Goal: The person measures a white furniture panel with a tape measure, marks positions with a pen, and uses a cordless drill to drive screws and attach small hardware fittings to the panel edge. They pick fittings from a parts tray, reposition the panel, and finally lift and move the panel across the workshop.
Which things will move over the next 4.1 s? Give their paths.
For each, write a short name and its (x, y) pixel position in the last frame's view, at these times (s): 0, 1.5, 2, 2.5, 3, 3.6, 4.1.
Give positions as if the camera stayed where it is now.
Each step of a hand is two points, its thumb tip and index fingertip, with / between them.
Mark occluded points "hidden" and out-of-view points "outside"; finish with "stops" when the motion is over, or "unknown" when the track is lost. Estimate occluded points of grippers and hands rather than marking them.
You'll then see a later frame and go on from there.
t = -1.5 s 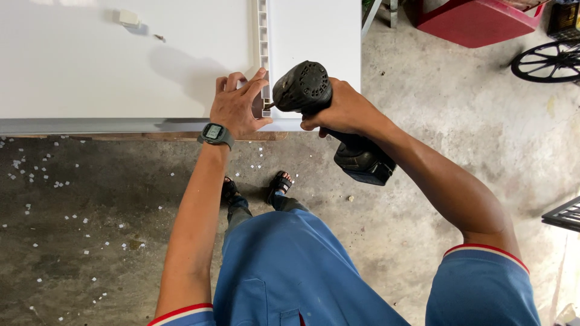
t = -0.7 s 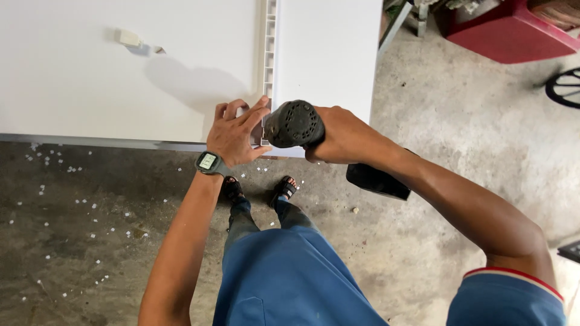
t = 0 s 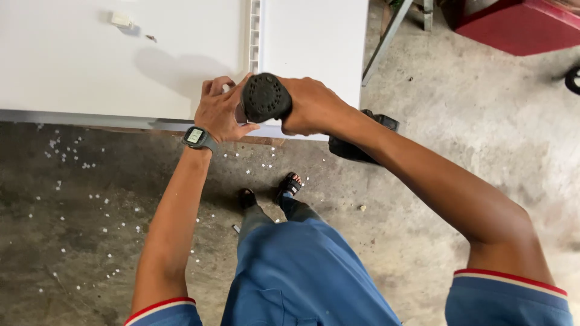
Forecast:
black cordless drill: (295, 110) (287, 104) stops
right hand: (291, 126)/(270, 93) (284, 125)/(275, 105) (282, 124)/(277, 110) (280, 124)/(276, 108) (283, 122)/(279, 108) (289, 123)/(280, 102) (287, 123)/(274, 99)

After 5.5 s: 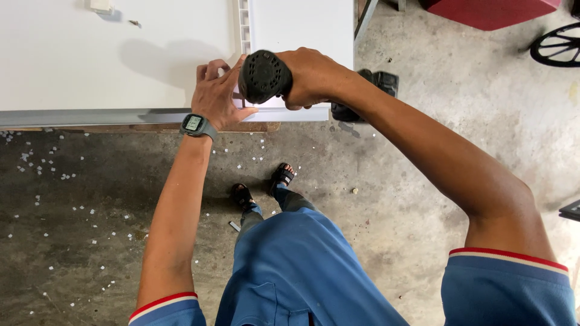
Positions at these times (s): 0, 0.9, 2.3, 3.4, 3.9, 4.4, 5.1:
black cordless drill: (292, 83) (289, 85) (301, 86) (317, 179) (310, 172) (306, 166) (313, 168)
small metal screw: (135, 24) (135, 24) (135, 24) hidden hidden hidden (240, 92)
left hand: (256, 114)/(245, 53) (254, 116)/(244, 56) (245, 127)/(238, 83) (130, 30)/(123, 24) (110, 15)/(115, 20) (143, 23)/(138, 22) (226, 80)/(236, 84)
right hand: (299, 105)/(276, 82) (298, 107)/(269, 82) (305, 121)/(257, 68) (297, 191)/(320, 131) (292, 186)/(309, 131) (283, 180)/(306, 123) (291, 181)/(318, 121)

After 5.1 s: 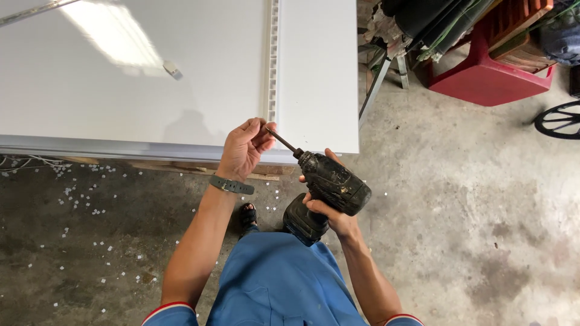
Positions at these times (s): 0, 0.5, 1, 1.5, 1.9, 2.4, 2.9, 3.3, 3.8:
black cordless drill: (328, 191) (340, 197) (348, 162) (330, 132) (338, 124) (331, 135) (319, 133) (325, 132) (326, 132)
small white plastic fitting: (170, 68) (170, 68) (170, 68) (170, 68) (170, 68) (170, 68) (170, 68) (232, 27) outside
small metal screw: (266, 129) (276, 140) (282, 129) (269, 129) (275, 111) (319, 74) (330, 74) (343, 73) (350, 74)
left hand: (256, 119)/(264, 123) (270, 129)/(274, 136) (267, 138)/(248, 123) (273, 147)/(265, 150) (274, 145)/(264, 149) (279, 150)/(258, 142) (185, 89)/(152, 79) (186, 63)/(177, 60) (283, 4)/(288, 1)
right hand: (309, 202)/(331, 151) (322, 206)/(341, 156) (325, 177)/(334, 126) (311, 149)/(300, 116) (318, 138)/(312, 101) (330, 143)/(324, 94) (320, 137)/(306, 96) (326, 139)/(317, 96) (325, 141)/(318, 100)

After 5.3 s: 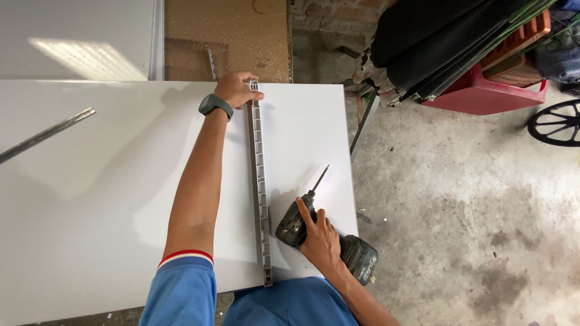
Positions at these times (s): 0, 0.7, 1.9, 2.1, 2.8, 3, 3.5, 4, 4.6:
black cordless drill: (310, 232) (309, 230) (300, 113) (294, 107) (284, 103) (281, 102) (283, 100) (281, 100) (279, 95)
small metal screw: (327, 167) (328, 166) (248, 104) (248, 103) hidden hidden hidden hidden hidden
left hand: (262, 97)/(256, 79) (265, 95)/(260, 78) (261, 99)/(258, 82) (262, 100)/(258, 84) (255, 102)/(253, 85) (258, 100)/(252, 93) (255, 99)/(252, 88) (255, 99)/(247, 96) (254, 91)/(248, 90)
right hand: (315, 236)/(300, 199) (314, 236)/(301, 199) (279, 110)/(285, 93) (273, 107)/(282, 97) (269, 106)/(276, 86) (269, 107)/(272, 86) (272, 107)/(274, 85) (272, 108)/(271, 84) (270, 101)/(269, 83)

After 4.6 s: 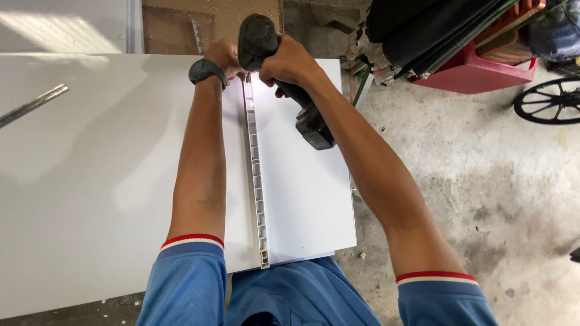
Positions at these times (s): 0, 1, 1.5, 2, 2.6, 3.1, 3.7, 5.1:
black cordless drill: (279, 74) (283, 79) (288, 75) (319, 150) (348, 217) (280, 249) (99, 259) outside
white hollow plastic strip: (255, 161) (255, 161) (255, 161) (260, 173) (284, 149) (122, 170) (26, 230) hidden
left hand: (250, 69)/(243, 69) (242, 73)/(233, 63) (263, 115)/(245, 90) (261, 121)/(248, 110) (288, 116)/(276, 113) (145, 133)/(145, 133) (58, 229)/(21, 215) outside
right hand: (270, 82)/(268, 61) (273, 88)/(268, 67) (276, 80)/(274, 69) (303, 153)/(308, 104) (349, 216)/(339, 190) (277, 252)/(265, 224) (105, 261)/(52, 229) outside

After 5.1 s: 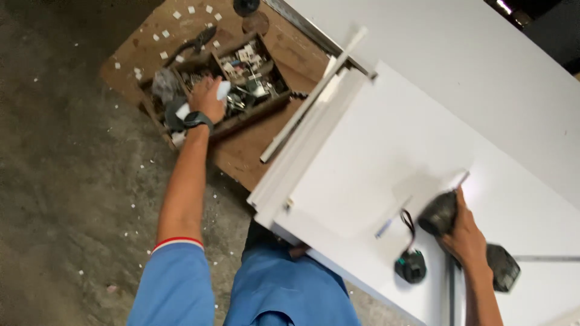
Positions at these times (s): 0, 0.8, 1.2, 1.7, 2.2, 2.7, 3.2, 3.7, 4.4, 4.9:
black cordless drill: (456, 231) (461, 238) (461, 244) (460, 247) (461, 240) stops
left hand: (220, 99)/(219, 84) (198, 95)/(207, 90) (213, 96)/(209, 96) (207, 78)/(207, 80) (207, 94)/(201, 95) (204, 99)/(195, 99) (201, 104)/(200, 104) (215, 103)/(210, 98) (216, 103)/(210, 103) (209, 89)/(213, 88)
right hand: (441, 232)/(461, 188) (436, 241)/(471, 208) (436, 245)/(470, 213) (434, 246)/(461, 223) (435, 241)/(468, 209) (437, 242)/(466, 210) (440, 246)/(470, 213) (439, 247)/(469, 215) (440, 237)/(463, 210) (440, 245)/(470, 212)

